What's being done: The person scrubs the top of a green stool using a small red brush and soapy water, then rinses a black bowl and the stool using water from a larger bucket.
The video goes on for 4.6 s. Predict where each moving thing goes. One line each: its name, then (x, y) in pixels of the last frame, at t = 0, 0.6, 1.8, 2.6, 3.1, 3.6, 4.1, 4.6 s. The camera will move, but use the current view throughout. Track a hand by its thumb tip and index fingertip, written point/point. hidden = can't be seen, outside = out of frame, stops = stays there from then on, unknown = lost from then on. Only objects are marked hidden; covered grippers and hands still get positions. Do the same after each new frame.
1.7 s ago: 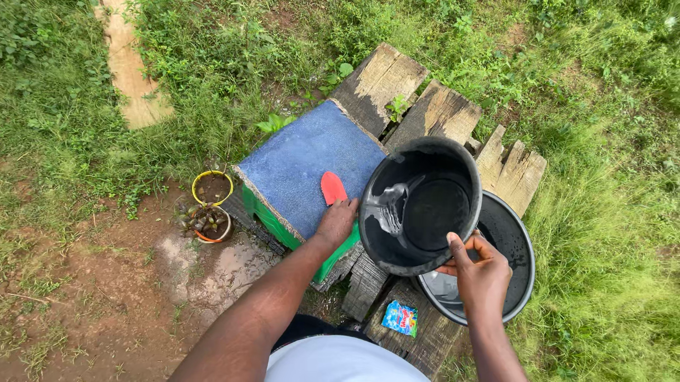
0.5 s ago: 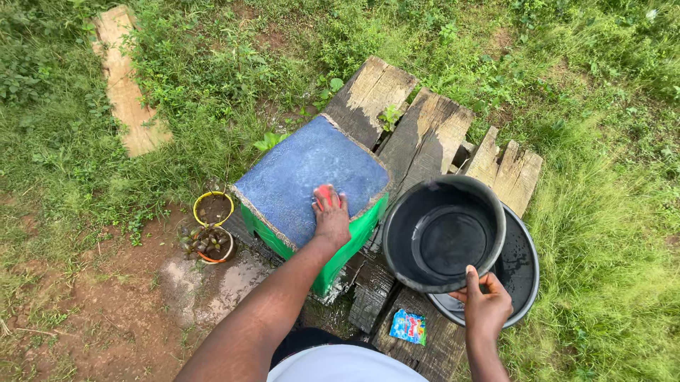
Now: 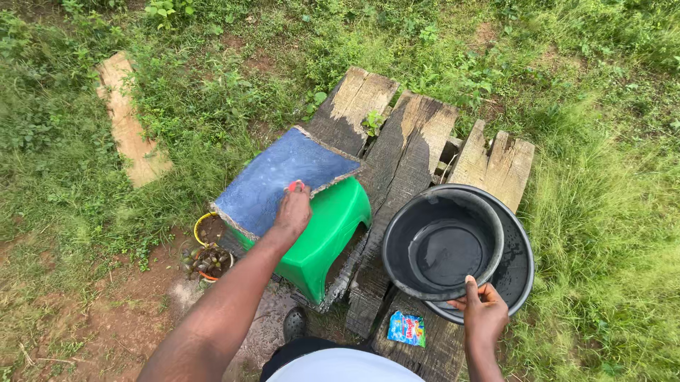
blue fabric mat: (282, 180) (289, 189) (287, 190) (272, 183) (224, 164) (143, 223) (162, 307) (216, 334)
small red scrub brush: (295, 188) (303, 205) (300, 212) hidden hidden hidden hidden hidden
small black plastic bowl: (443, 244) (433, 221) (453, 258) (450, 260) (403, 223) (387, 221) (396, 246) (402, 295)
left hand: (302, 203)/(306, 189) (313, 225)/(317, 208) (314, 239)/(314, 215) (299, 196)/(290, 197) (181, 136)/(192, 143) (96, 193)/(110, 200) (102, 289)/(120, 289) (177, 321)/(182, 319)
right hand: (471, 278)/(467, 297) (463, 247)/(460, 265) (461, 273)/(471, 281) (484, 289)/(483, 299) (443, 252)/(440, 258) (430, 245)/(430, 251) (445, 263)/(449, 275) (452, 318)/(456, 334)

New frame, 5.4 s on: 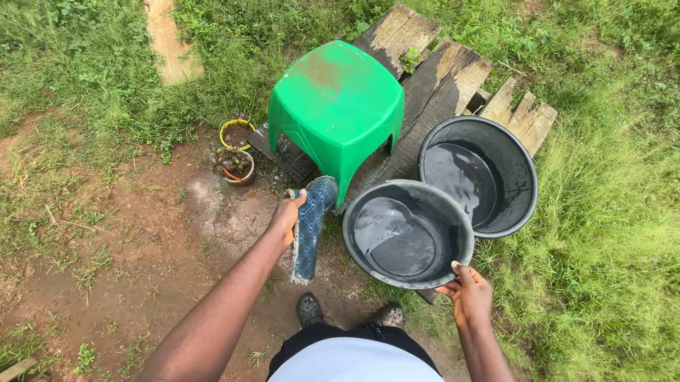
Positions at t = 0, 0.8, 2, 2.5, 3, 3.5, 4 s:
blue fabric mat: (311, 223) (395, 183) (376, 168) (373, 188) (388, 155) (388, 155) (393, 148)
small black plastic bowl: (408, 235) (512, 222) (515, 123) (497, 121) (514, 169) (492, 165) (529, 215)
left hand: (304, 191)/(312, 200) (397, 147)/(392, 156) (383, 118)/(378, 120) (378, 117)/(387, 123) (378, 117)/(378, 118) (378, 114)/(381, 115) (383, 117)/(384, 115)
right hand: (456, 264)/(452, 266) (555, 247)/(554, 260) (553, 121)/(564, 145) (534, 130)/(545, 155) (531, 175)/(542, 193) (523, 187)/(526, 202) (552, 243)/(544, 251)

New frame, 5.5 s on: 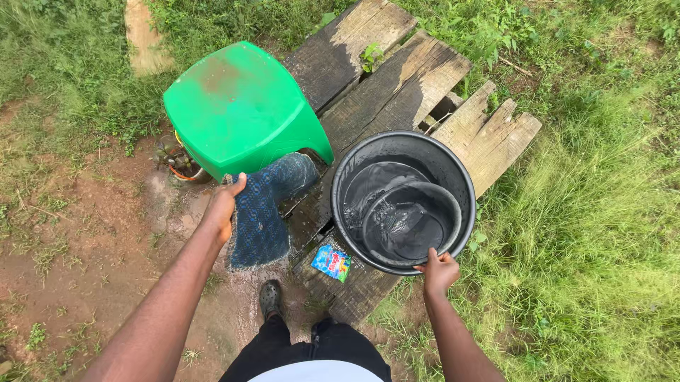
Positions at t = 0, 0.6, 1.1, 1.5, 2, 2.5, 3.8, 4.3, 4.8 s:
blue fabric mat: (266, 207) (252, 212) (254, 201) (254, 201) (255, 198) (253, 199) (260, 196) (254, 201) (246, 206)
small black plastic bowl: (410, 223) (328, 164) (374, 205) (343, 190) (380, 223) (338, 194) (394, 228) (423, 230) (387, 209)
left hand: (245, 176)/(253, 181) (256, 180)/(255, 184) (249, 174)/(251, 182) (247, 168)/(247, 172) (234, 161)/(244, 163) (237, 160)/(242, 156) (235, 158)/(243, 158) (226, 170)/(237, 171) (214, 181)/(230, 186)
right hand: (431, 248)/(429, 262) (374, 194)/(375, 218) (409, 219)/(408, 234) (379, 205)/(378, 223) (411, 239)/(410, 252) (377, 214)/(376, 229) (420, 253)/(415, 264) (438, 244)/(436, 257) (405, 224)/(412, 231)

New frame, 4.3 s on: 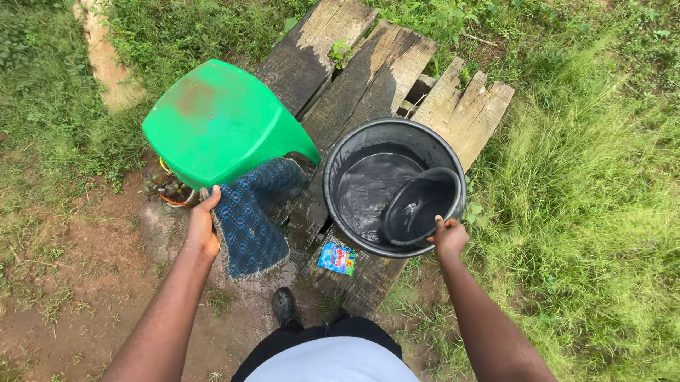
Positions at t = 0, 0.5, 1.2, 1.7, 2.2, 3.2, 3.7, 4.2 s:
small black plastic bowl: (422, 207) (383, 194) (398, 205) (335, 200) (394, 229) (383, 216) (388, 200) (413, 208)
left hand: (219, 188)/(230, 187) (210, 201)/(227, 202) (220, 187)/(232, 186) (222, 175)/(229, 171) (226, 175)/(236, 174) (229, 172)/(236, 169) (227, 183)/(234, 182) (217, 200)/(229, 200)
right hand: (438, 218)/(439, 231) (403, 205)/(412, 210) (428, 213)/(429, 231) (385, 216)/(385, 232) (419, 242)/(421, 259) (402, 229)/(406, 246) (403, 221)/(410, 240) (419, 219)/(427, 227)

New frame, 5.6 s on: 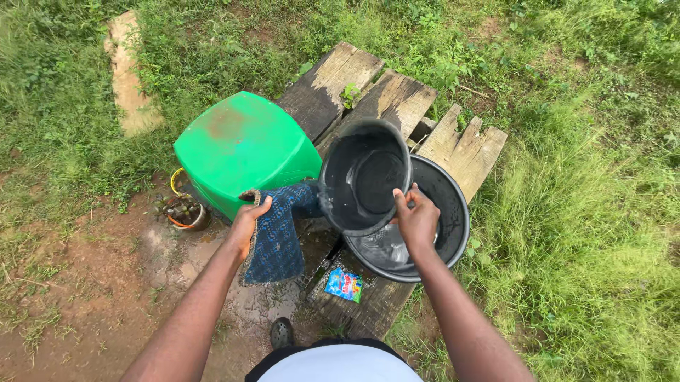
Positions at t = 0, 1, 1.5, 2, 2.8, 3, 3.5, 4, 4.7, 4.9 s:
blue fabric mat: (278, 230) (273, 223) (280, 219) (283, 216) (277, 228) (279, 228) (286, 226) (284, 220) (290, 213) (286, 212)
small black plastic bowl: (365, 177) (369, 204) (391, 218) (392, 205) (409, 208) (394, 202) (393, 231) (404, 192) (354, 117) (402, 172)
left hand: (269, 199)/(277, 209) (254, 190)/(265, 193) (264, 187)/(273, 191) (266, 187)/(274, 190) (254, 200)/(267, 203) (257, 202)/(269, 204) (269, 201)/(277, 206) (281, 186)/(288, 200) (288, 174)/(290, 175) (289, 171)/(289, 171)
right hand: (399, 193)/(405, 212) (406, 217)/(405, 233) (408, 228)/(416, 245) (412, 224)/(421, 243) (420, 210)/(426, 221) (402, 207)/(410, 214) (423, 232)/(422, 240) (447, 197)/(446, 213) (387, 137)/(393, 160) (441, 196)/(437, 205)

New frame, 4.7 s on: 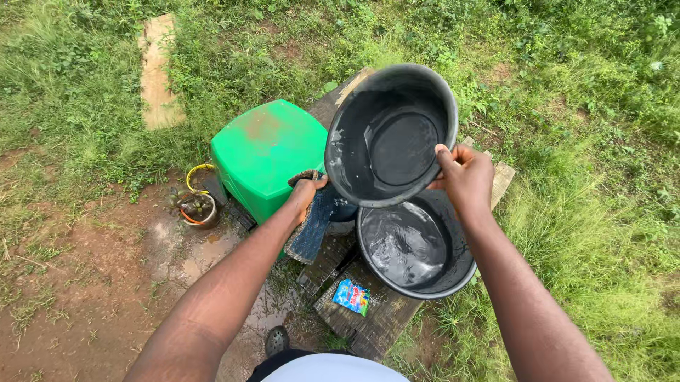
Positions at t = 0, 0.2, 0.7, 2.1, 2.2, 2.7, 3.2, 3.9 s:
blue fabric mat: (317, 218) (315, 215) (312, 195) (284, 149) stops
small red scrub brush: hidden hidden hidden (215, 107) (214, 94) (271, 148) (263, 151) (263, 151)
small black plastic bowl: (391, 135) (423, 193) (417, 266) (422, 240) stops
left hand: (326, 178)/(324, 180) (331, 174)/(325, 176) (334, 150)/(326, 167) (220, 97)/(223, 96) (215, 94)/(215, 83) (270, 149)/(267, 134) (212, 106)/(234, 108) (161, 57)/(209, 61)
right hand: (441, 150)/(445, 171) (470, 215)/(465, 223) (438, 269)/(432, 275) (343, 195)/(356, 200) (336, 206)/(345, 210) (315, 207)/(320, 205) (343, 181)/(344, 180) (339, 169)/(352, 171)

